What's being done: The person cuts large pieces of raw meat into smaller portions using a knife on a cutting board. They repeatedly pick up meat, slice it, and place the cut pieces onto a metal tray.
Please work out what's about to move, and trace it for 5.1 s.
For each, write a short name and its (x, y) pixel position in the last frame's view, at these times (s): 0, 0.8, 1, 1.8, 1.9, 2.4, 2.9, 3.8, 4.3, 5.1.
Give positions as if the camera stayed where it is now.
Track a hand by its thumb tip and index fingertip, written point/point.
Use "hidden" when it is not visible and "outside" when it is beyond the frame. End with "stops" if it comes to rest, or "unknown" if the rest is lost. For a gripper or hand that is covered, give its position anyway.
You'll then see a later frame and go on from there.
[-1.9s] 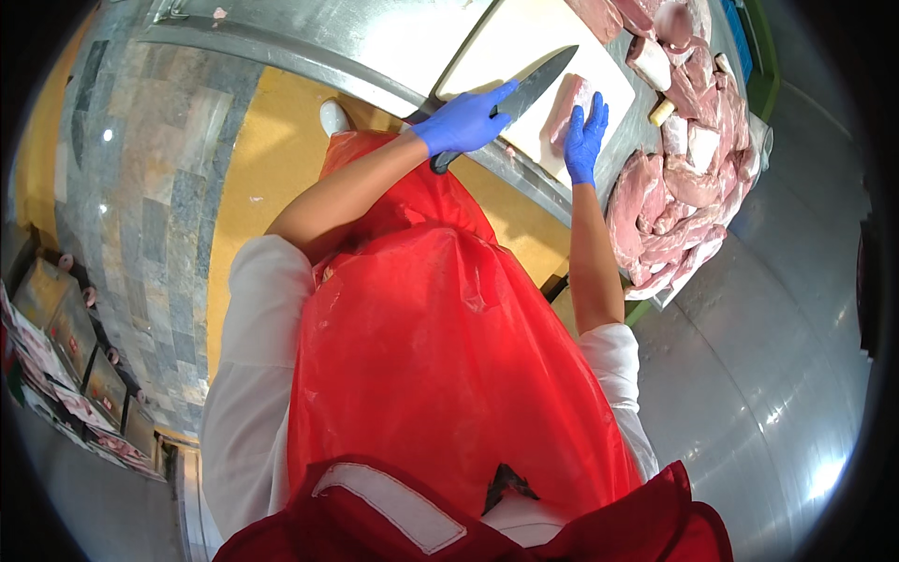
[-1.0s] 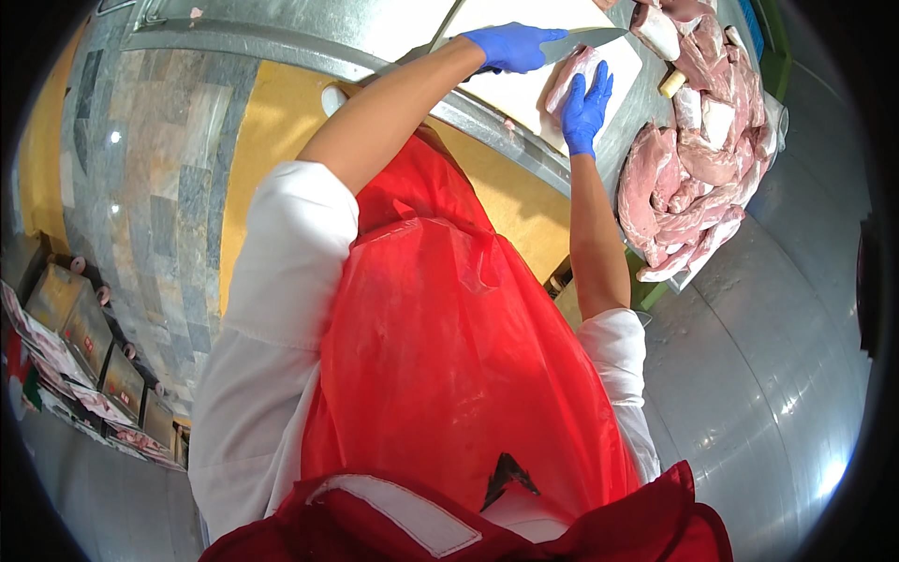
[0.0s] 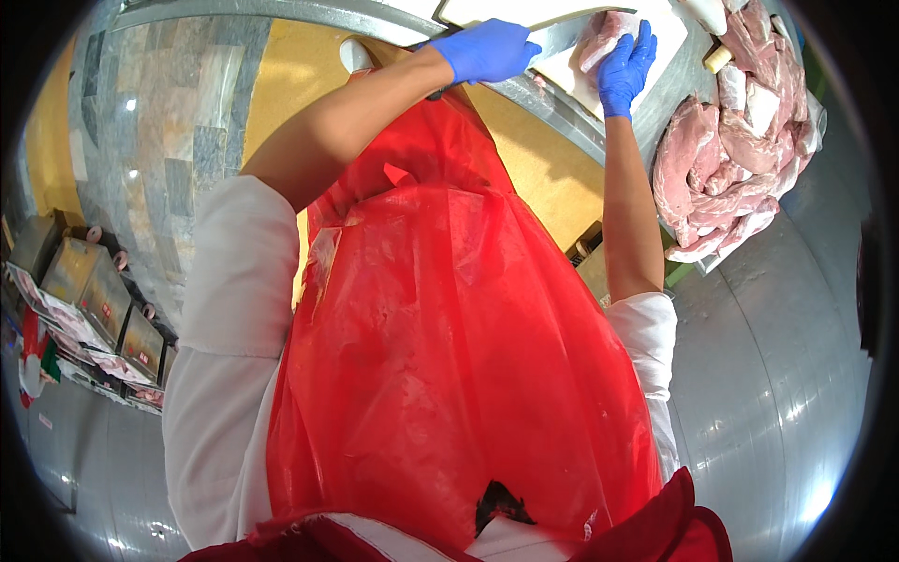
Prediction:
large black-handled knife: (545, 39) (484, 104) (462, 63) (572, 55) (572, 56) (585, 69) (588, 72) (607, 70) (578, 97) (597, 75)
pink pork loin piece: (604, 42) (602, 43) (605, 38) (604, 50) (604, 51) (613, 56) (617, 51) (626, 43) (622, 41) (640, 35)
left hand: (537, 48)/(513, 50) (455, 116)/(436, 120) (439, 88)/(424, 94) (576, 62)/(555, 59) (571, 63)/(551, 62) (585, 84)/(566, 80) (588, 84)/(569, 86) (606, 82)/(592, 81) (585, 113)/(568, 110) (598, 87)/(578, 80)
right hand: (624, 36)/(640, 22) (617, 32)/(641, 22) (587, 37)/(632, 23) (615, 40)/(634, 23) (614, 38)/(637, 23) (628, 38)/(649, 26) (626, 36)/(648, 23) (634, 29)/(653, 15) (631, 26)/(654, 12) (643, 23)/(659, 11)

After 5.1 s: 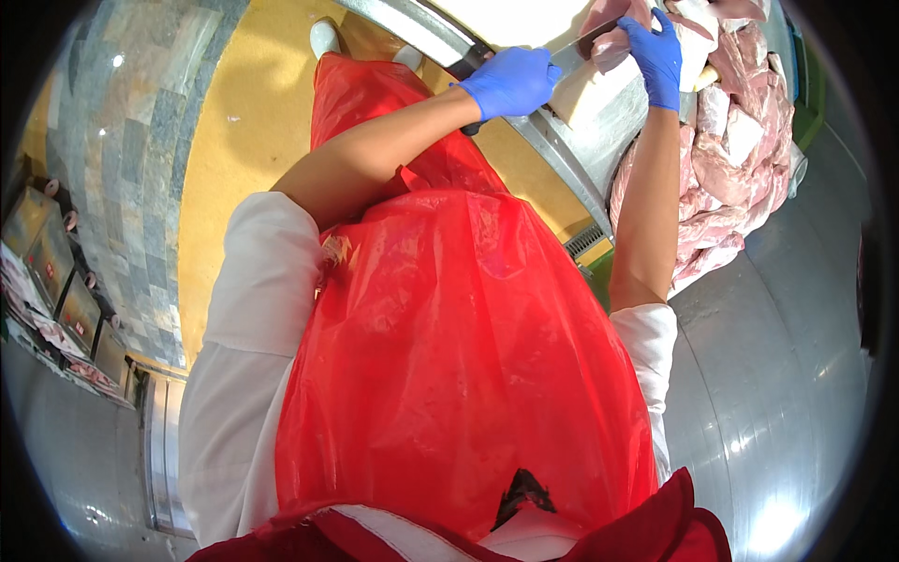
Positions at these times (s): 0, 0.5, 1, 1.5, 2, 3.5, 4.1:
large black-handled knife: (559, 62) (574, 40) (601, 41) (528, 91) (610, 37) (603, 77) (536, 105)
pink pork loin piece: (617, 31) (631, 35) (627, 35) (630, 35) (634, 41) (610, 49) (598, 52)
left hand: (559, 73)/(538, 67) (566, 52)/(546, 50) (588, 64)/(573, 61) (517, 105)/(498, 100) (603, 65)/(594, 61) (590, 91)/(623, 58) (473, 145)/(516, 100)
right hand: (622, 16)/(643, 11) (649, 38)/(648, 46) (653, 39)/(648, 41) (662, 51)/(656, 45) (659, 53)/(653, 47) (630, 73)/(623, 68) (621, 75)/(616, 69)

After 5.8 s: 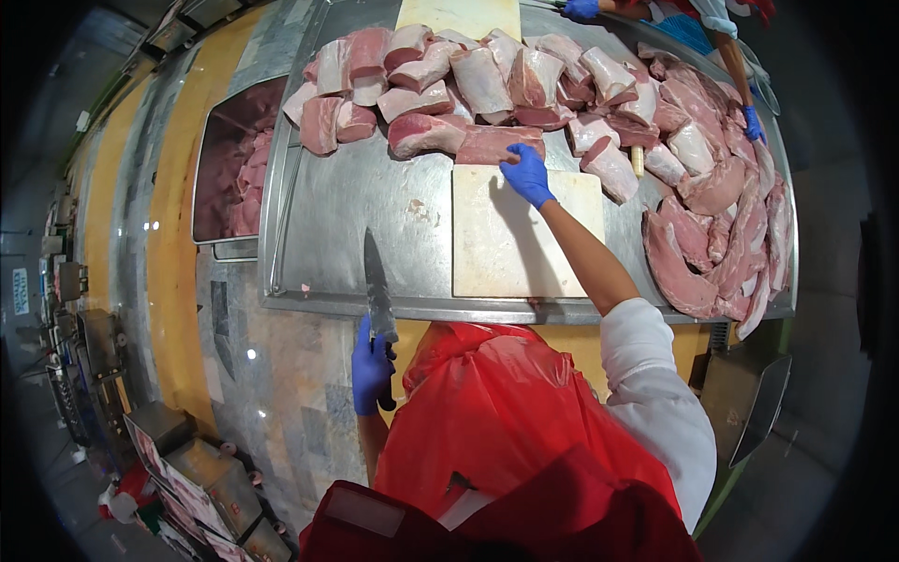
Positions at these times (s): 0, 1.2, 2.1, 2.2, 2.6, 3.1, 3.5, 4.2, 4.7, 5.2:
large black-handled knife: (378, 309) (383, 305) (478, 223) (480, 223) (481, 218) (485, 222) (487, 281) (509, 276) (522, 284) (529, 297)
fat-capped pork loin piece: (482, 81) (530, 150) (521, 229) (521, 231) (522, 230) (523, 229) (526, 230) (530, 231) stops
left hand: (381, 339)/(373, 317) (385, 336)/(378, 317) (474, 246)/(468, 220) (476, 246)/(470, 224) (476, 234)/(471, 236) (484, 243)/(480, 243) (487, 289)/(483, 291) (511, 284)/(508, 289) (523, 290)/(520, 295) (529, 303)/(527, 307)
right hand: (500, 164)/(509, 148) (518, 162)/(533, 114) (510, 214)/(519, 184) (511, 214)/(521, 183) (510, 211)/(521, 181) (508, 209)/(520, 178) (513, 209)/(522, 181) (514, 205)/(524, 178) stops

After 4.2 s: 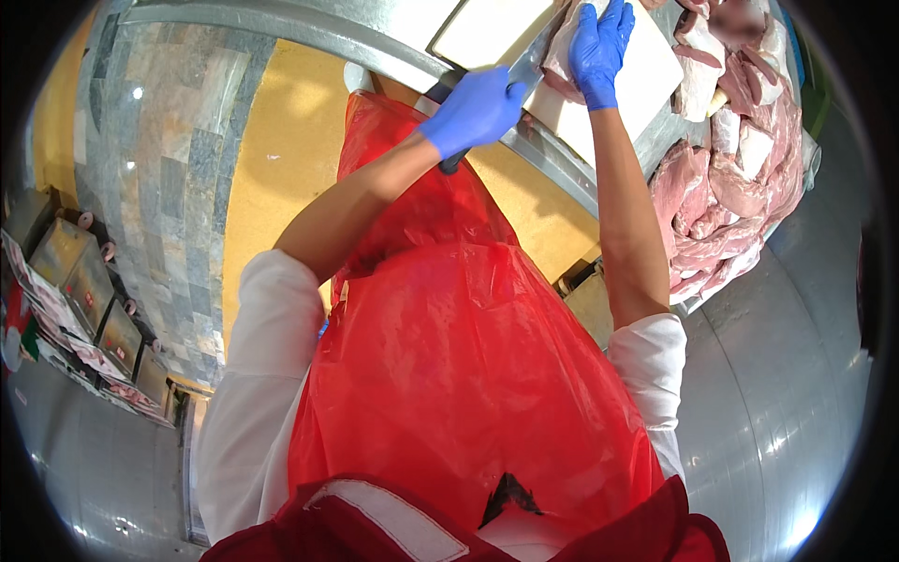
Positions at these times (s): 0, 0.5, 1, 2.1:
large black-handled knife: (523, 76) (530, 96) (529, 117) (586, 70)
fat-capped pork loin piece: (576, 49) (579, 52) (575, 53) (607, 20)
left hand: (522, 87)/(505, 88) (530, 104)/(515, 105) (527, 126)/(514, 125) (581, 89)/(569, 95)
right hand: (588, 11)/(620, 1) (584, 11)/outside (589, 9)/(619, 1) outside

